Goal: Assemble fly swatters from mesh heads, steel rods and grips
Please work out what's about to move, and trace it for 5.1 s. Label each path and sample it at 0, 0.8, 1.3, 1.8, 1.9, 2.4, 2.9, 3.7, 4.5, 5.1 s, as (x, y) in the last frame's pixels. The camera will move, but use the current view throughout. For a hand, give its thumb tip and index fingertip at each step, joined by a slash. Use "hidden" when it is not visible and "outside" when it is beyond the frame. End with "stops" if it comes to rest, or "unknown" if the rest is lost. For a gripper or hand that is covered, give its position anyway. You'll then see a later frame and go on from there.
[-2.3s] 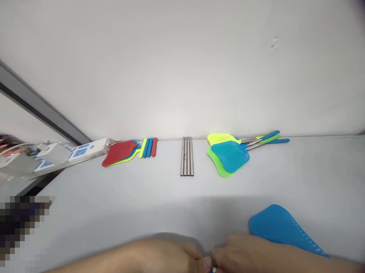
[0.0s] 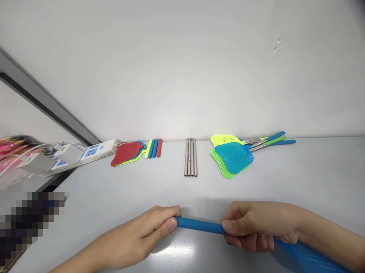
blue fly swatter with telescopic steel rod and blue grip: (257, 234) (259, 264) (251, 254) (248, 250) (242, 239) (242, 253) (244, 251) (241, 241) (241, 242) (244, 221)
right hand: (222, 233)/(241, 244) outside (218, 256)/outside (244, 266)/outside (231, 249)/(235, 258) (224, 258)/(229, 271) (226, 255)/(228, 269) (220, 252)/(225, 257) (232, 252)/(227, 263) (218, 221)/(232, 237)

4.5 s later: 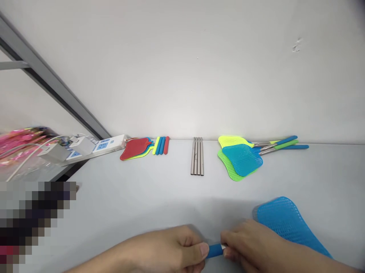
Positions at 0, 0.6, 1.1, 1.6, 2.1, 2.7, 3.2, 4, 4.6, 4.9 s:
blue fly swatter with telescopic steel rod and blue grip: (248, 243) (251, 223) (250, 221) (249, 219) (236, 188) (210, 169) (205, 169) (197, 169) (212, 180) (205, 176)
left hand: (217, 247)/outside (213, 229)/(206, 232) (213, 223)/(205, 225) (212, 222)/(206, 223) (204, 208)/(212, 195) (201, 204)/(206, 202) (215, 200)/(216, 188) (188, 160)/(193, 167) (200, 171)/(205, 184) (200, 171)/(204, 183)
right hand: (238, 253)/(232, 263) (224, 220)/(237, 238) (221, 220)/(235, 233) (218, 214)/(229, 233) (235, 195)/(229, 204) (219, 220)/(212, 228) (220, 226)/(212, 229) (235, 185)/(228, 190) (235, 186)/(224, 176) (235, 185)/(225, 173)

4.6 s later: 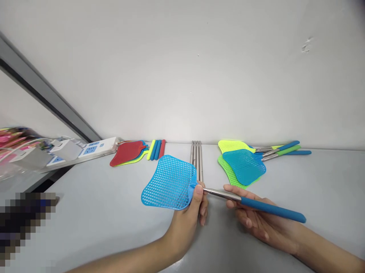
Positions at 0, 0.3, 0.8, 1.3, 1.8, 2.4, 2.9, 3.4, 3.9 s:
blue fly swatter with telescopic steel rod and blue grip: (214, 192) (206, 187) (212, 191) (211, 191) (211, 191) (212, 191) (213, 191) stops
left hand: (200, 183)/(205, 196) (200, 182)/(205, 195) (206, 186)/(209, 210) (209, 187)/(211, 209) (210, 189)/(208, 208) (210, 188)/(203, 208) (209, 186)/(201, 208) (207, 186)/(199, 208) (199, 184)/(198, 207)
right hand: (239, 199)/(226, 187) (239, 198)/(227, 184) (216, 186)/(215, 201) (210, 186)/(216, 203) (212, 189)/(224, 206) (212, 190)/(227, 204) (214, 189)/(229, 203) (216, 188)/(230, 203) (217, 191)/(231, 209)

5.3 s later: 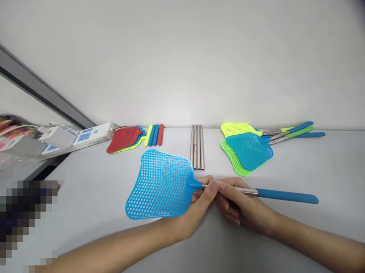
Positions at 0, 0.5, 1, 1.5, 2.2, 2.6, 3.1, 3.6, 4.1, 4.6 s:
blue fly swatter with telescopic steel rod and blue grip: (218, 188) (214, 182) (214, 176) (216, 176) (215, 178) (211, 192) (207, 190) (211, 187) (213, 183) (212, 180)
left hand: (215, 181)/(218, 204) (208, 174)/(208, 201) (204, 168)/(197, 196) (204, 167)/(196, 197) (212, 173)/(200, 197) (215, 176)/(208, 218) (210, 172)/(210, 217) (209, 168)/(209, 210) (201, 168)/(207, 204) (200, 161)/(200, 196)
right hand: (216, 181)/(228, 207) (216, 176)/(227, 197) (220, 172)/(230, 191) (224, 172)/(235, 190) (222, 175)/(235, 198) (214, 184)/(229, 215) (213, 183)/(231, 204) (215, 181)/(233, 200) (219, 177)/(240, 194) (221, 174)/(243, 189)

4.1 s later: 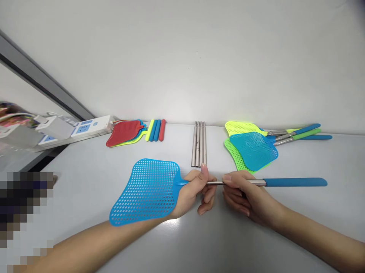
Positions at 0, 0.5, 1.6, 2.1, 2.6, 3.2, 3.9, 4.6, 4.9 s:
blue fly swatter with telescopic steel rod and blue grip: (216, 183) (215, 179) (218, 173) (220, 174) (223, 174) (215, 176) (208, 186) (207, 186) (210, 183)
left hand: (204, 166)/(208, 203) (204, 159)/(202, 195) (203, 156)/(200, 188) (202, 156)/(199, 189) (201, 157)/(198, 188) (205, 162)/(205, 190) (217, 179)/(210, 202) (217, 179)/(221, 204) (216, 177)/(210, 201)
right hand: (222, 177)/(243, 195) (225, 173)/(247, 191) (233, 168)/(252, 185) (236, 169)/(255, 186) (240, 168)/(259, 184) (234, 171)/(248, 191) (222, 183)/(229, 203) (229, 178)/(234, 199) (232, 176)/(241, 196)

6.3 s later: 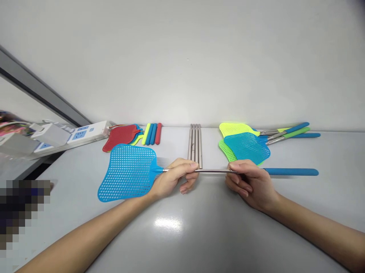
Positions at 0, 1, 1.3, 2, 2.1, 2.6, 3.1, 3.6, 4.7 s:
blue fly swatter with telescopic steel rod and blue grip: (206, 171) (204, 173) (200, 180) (196, 181) (196, 180) (195, 180) (196, 180) (196, 178) (195, 173)
left hand: (199, 165)/(185, 179) (210, 166)/(198, 188) (214, 171)/(214, 207) (212, 170)/(218, 203) (212, 171)/(217, 203) (212, 172)/(219, 199) (213, 172)/(215, 202) (212, 170)/(212, 200) (200, 161)/(189, 192)
right hand: (230, 166)/(241, 183) (222, 169)/(231, 191) (217, 174)/(225, 197) (217, 173)/(224, 195) (217, 174)/(224, 195) (217, 175)/(224, 194) (214, 176)/(224, 193) (216, 172)/(226, 192) (221, 171)/(237, 187)

